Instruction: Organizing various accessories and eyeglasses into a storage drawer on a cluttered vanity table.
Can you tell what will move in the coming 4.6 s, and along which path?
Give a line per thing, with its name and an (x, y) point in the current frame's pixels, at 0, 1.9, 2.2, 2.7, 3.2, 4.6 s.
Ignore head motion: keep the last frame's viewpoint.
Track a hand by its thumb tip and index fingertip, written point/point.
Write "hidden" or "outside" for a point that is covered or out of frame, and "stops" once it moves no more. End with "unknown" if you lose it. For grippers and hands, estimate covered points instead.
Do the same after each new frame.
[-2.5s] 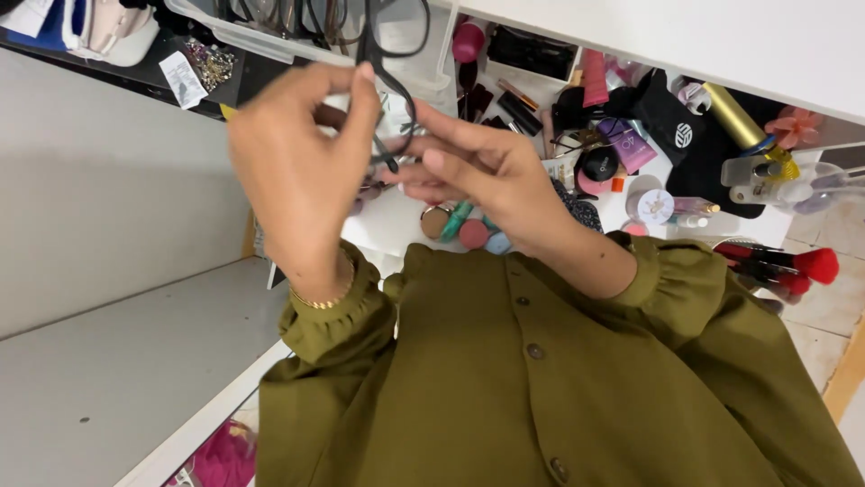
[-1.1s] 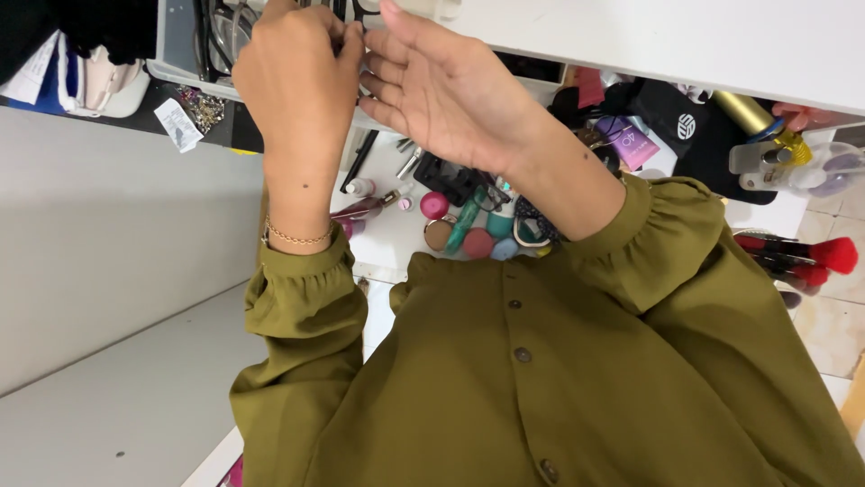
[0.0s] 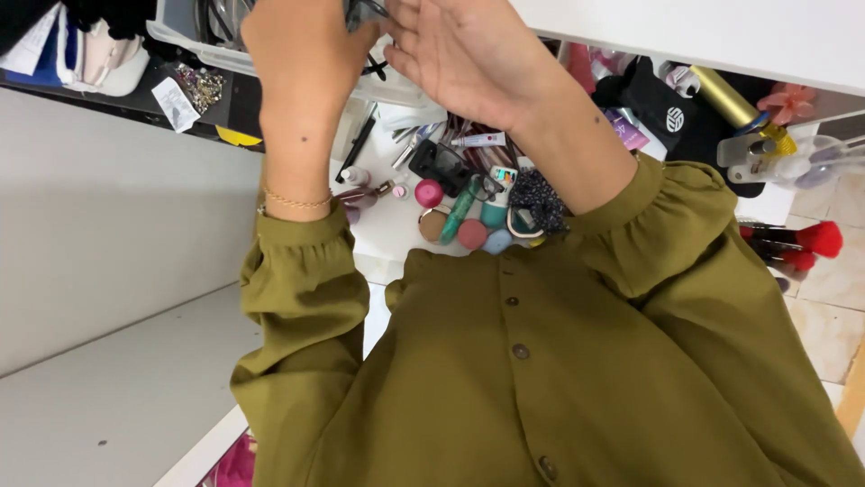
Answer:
black-framed eyeglasses: (362, 14) (333, 38) (345, 36) stops
left hand: (373, 27)/outside (341, 26)/(313, 22) (332, 68)/(335, 51) (480, 196)/(453, 139) (535, 198)/(544, 145) (512, 109)/(514, 89)

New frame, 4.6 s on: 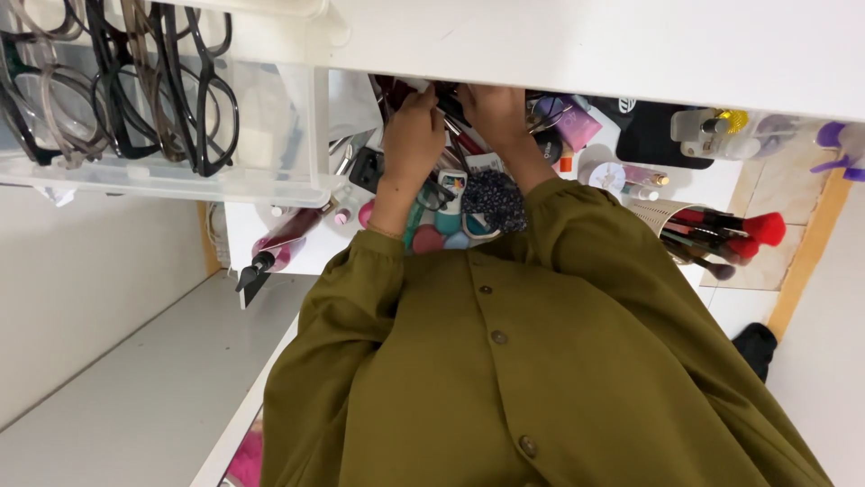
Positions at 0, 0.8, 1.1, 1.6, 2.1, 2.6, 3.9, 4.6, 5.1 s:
round black-framed eyeglasses: hidden (483, 93) (493, 107) (474, 168) (320, 217) (162, 158) (115, 71) (154, 98) (187, 93)
left hand: (435, 108)/(434, 84) (479, 112)/(439, 81) (494, 124)/(432, 72) (476, 194)/(454, 161) (324, 259)/(292, 243) (141, 141)/(103, 139) (131, 54)/(113, 60) (52, 90)/(47, 79) (123, 104)/(76, 90)
right hand: (463, 82)/(462, 70) (481, 118)/(497, 103) (495, 149)/(511, 118) (484, 232)/(502, 179) (369, 275)/(359, 205) (230, 241)/(202, 135) (129, 114)/(83, 53) (130, 40)/(101, 36) (179, 30)/(152, 16)

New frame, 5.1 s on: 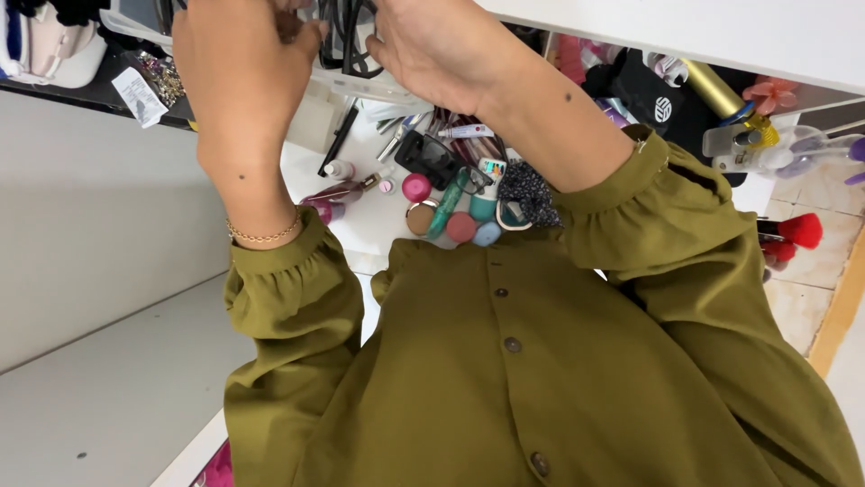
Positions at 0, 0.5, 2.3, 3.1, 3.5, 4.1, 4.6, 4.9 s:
black-framed eyeglasses: (333, 30) (333, 30) hidden outside outside (306, 4) (371, 8) (371, 8)
dark green-black eyeglasses: hidden hidden hidden outside outside outside (179, 6) (179, 6)
left hand: (314, 32)/(292, 9) (311, 34)/(294, 13) (239, 11)/outside (216, 0)/outside (211, 0)/outside outside/(196, 3) (321, 107)/(301, 52) (364, 188)/(334, 147)
right hand: outside (370, 14)/(372, 34) (343, 115)/(358, 47) (288, 3)/outside outside (344, 38)/outside (359, 133)/(341, 85) (390, 201)/(375, 168)

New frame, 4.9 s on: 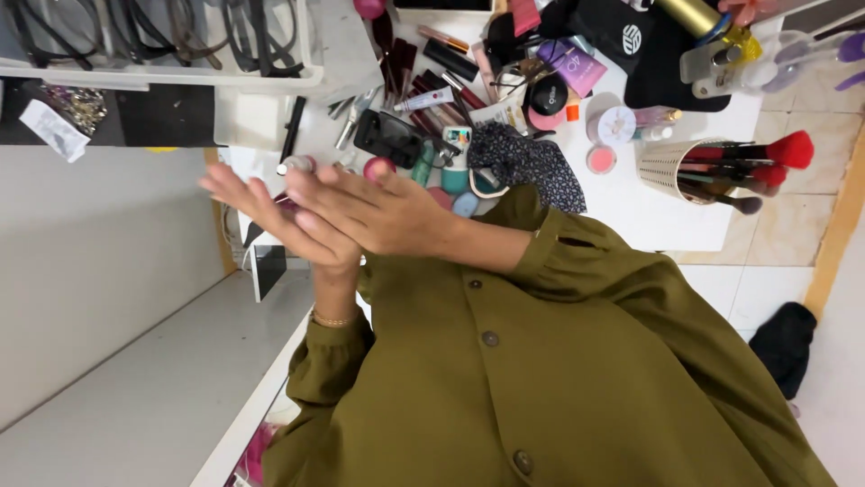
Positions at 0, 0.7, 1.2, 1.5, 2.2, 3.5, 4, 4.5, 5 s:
cream-framed sunglasses: hidden hidden hidden hidden hidden (512, 28) (469, 98) (331, 65) outside
left hand: (299, 206)/(250, 172) (412, 8)/outside outside outside outside (459, 64)/(439, 36) (406, 132)/(405, 121) (319, 63)/outside outside
right hand: (333, 211)/(304, 183) (495, 21)/outside outside outside outside (476, 48)/(481, 29) (538, 74)/(531, 36) (427, 143)/(413, 153) (324, 56)/(289, 77)

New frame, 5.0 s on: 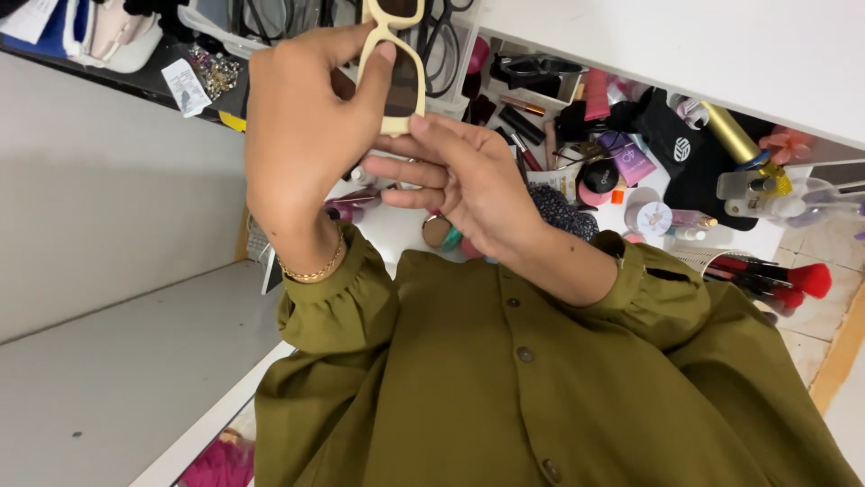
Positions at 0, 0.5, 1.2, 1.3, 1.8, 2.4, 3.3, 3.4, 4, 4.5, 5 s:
cream-framed sunglasses: (392, 38) (396, 23) (411, 61) (409, 66) (405, 54) (400, 39) stops
round gold wire-framed eyeglasses: (599, 149) (599, 149) (599, 149) (601, 149) (613, 148) (626, 147) (652, 157) (655, 157) (628, 171) (484, 140) (356, 53)
left hand: (385, 48)/(380, 27) (375, 12)/(370, 7) (387, 22)/(362, 28) (384, 33)/(362, 31) (388, 117)/(388, 126) (449, 200)/(449, 195) (556, 212)/(555, 195) (571, 200)/(567, 174) (554, 186)/(530, 149) (428, 147)/(367, 94) (340, 48)/(308, 5)
right hand: (427, 123)/(392, 129) (418, 118)/(381, 85) (412, 226)/(394, 183) (413, 235)/(395, 199) (481, 259)/(472, 255) (623, 162)/(608, 150) (625, 154)/(629, 148) (619, 156)/(623, 150) (565, 209)/(568, 184) (509, 204)/(489, 169) (380, 149)/(368, 76)

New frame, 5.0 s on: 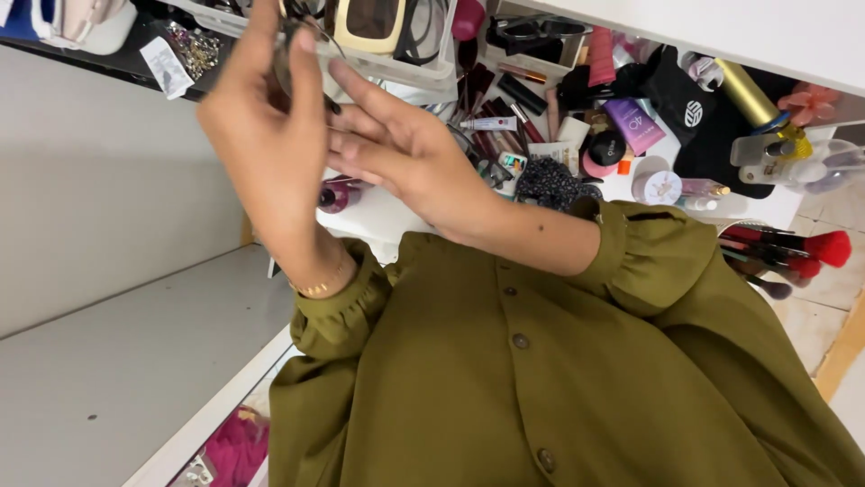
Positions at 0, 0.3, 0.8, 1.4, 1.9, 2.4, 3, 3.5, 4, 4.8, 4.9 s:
round gold wire-framed eyeglasses: (300, 47) (286, 11) outside outside outside outside outside hidden hidden hidden hidden
clear plastic drawer: (318, 30) (318, 30) (318, 30) (318, 30) outside outside outside outside hidden hidden hidden
dark floral cloth: (554, 184) (554, 184) (554, 184) (554, 184) (554, 184) (554, 184) (554, 184) (554, 184) (554, 184) (649, 193) (658, 194)
left hand: (298, 35)/outside outside/(275, 6) outside outside (255, 61)/(150, 24) (313, 9)/outside outside outside outside (571, 181)/(573, 173) (590, 180)/(596, 172)
right hand: (351, 146)/(335, 64) (333, 131)/(319, 36) (335, 94)/(311, 26) (342, 155)/(313, 74) (392, 130)/(361, 88) (407, 87)/(381, 36) (418, 33)/outside (437, 10)/outside (455, 131)/(446, 91) (585, 215)/(584, 207) (600, 211)/(601, 205)

